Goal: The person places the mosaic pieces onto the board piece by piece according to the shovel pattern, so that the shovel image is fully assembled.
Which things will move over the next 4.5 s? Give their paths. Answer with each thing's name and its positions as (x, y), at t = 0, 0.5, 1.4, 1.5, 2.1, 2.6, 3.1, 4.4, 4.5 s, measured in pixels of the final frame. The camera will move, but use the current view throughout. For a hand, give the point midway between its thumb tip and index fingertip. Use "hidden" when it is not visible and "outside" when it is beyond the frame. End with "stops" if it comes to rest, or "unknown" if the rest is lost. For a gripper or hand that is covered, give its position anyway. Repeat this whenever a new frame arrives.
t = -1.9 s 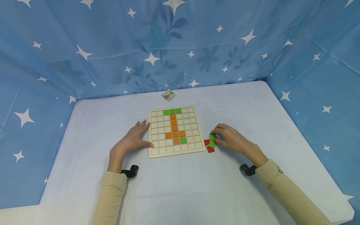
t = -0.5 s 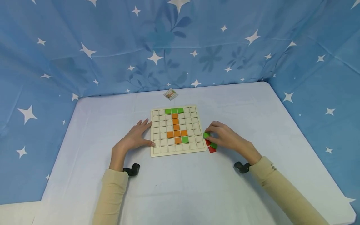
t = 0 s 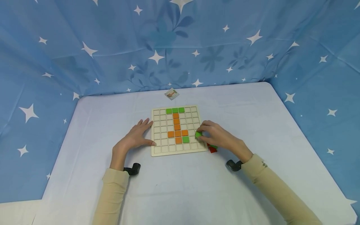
green square tile: (199, 135) (191, 136) (175, 140) (174, 141) stops
right hand: (200, 137) (192, 137) (177, 142) (175, 142) (173, 143) (173, 143) (175, 143) (211, 142) (213, 143)

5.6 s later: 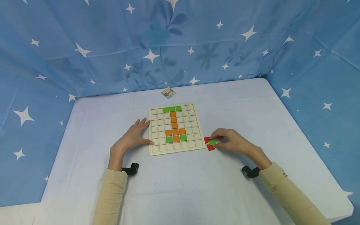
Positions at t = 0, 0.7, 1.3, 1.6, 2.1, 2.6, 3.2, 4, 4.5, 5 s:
green square tile: (212, 142) (214, 143) (214, 142) (213, 141) (207, 140) (197, 139) (187, 142) (179, 145) stops
right hand: (215, 143) (217, 145) (216, 144) (216, 143) (210, 142) (199, 142) (189, 144) (180, 147) (179, 148) (182, 147)

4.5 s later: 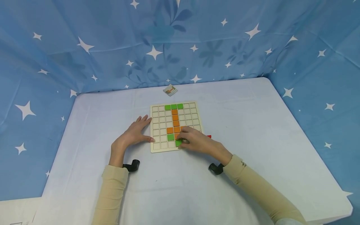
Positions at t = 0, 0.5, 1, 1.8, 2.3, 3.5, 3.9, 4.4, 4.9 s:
red quarter-circle tile: (209, 137) hidden hidden (208, 137) (208, 137) (210, 137) (209, 135) (202, 135) (194, 135)
right hand: (181, 146) (183, 145) (194, 143) (209, 140) (210, 140) (210, 141) (209, 140) (202, 138) (195, 138)

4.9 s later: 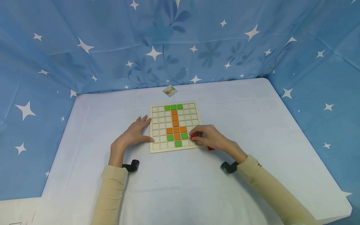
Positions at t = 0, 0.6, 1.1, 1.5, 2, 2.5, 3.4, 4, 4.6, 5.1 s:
red quarter-circle tile: (193, 136) (185, 136) (175, 141) (173, 142) stops
right hand: (194, 139) (186, 138) (176, 140) (173, 142) (171, 143) (171, 145) (172, 145) (182, 144) (198, 142) (208, 143)

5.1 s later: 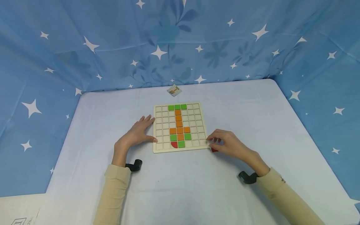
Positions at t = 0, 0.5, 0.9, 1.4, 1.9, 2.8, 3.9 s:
red quarter-circle tile: (214, 150) (214, 149) (214, 148) (215, 147) (213, 146) (195, 140) (188, 143)
right hand: (212, 144) (215, 148) (216, 150) (216, 149) (213, 148) (197, 142) (189, 144)

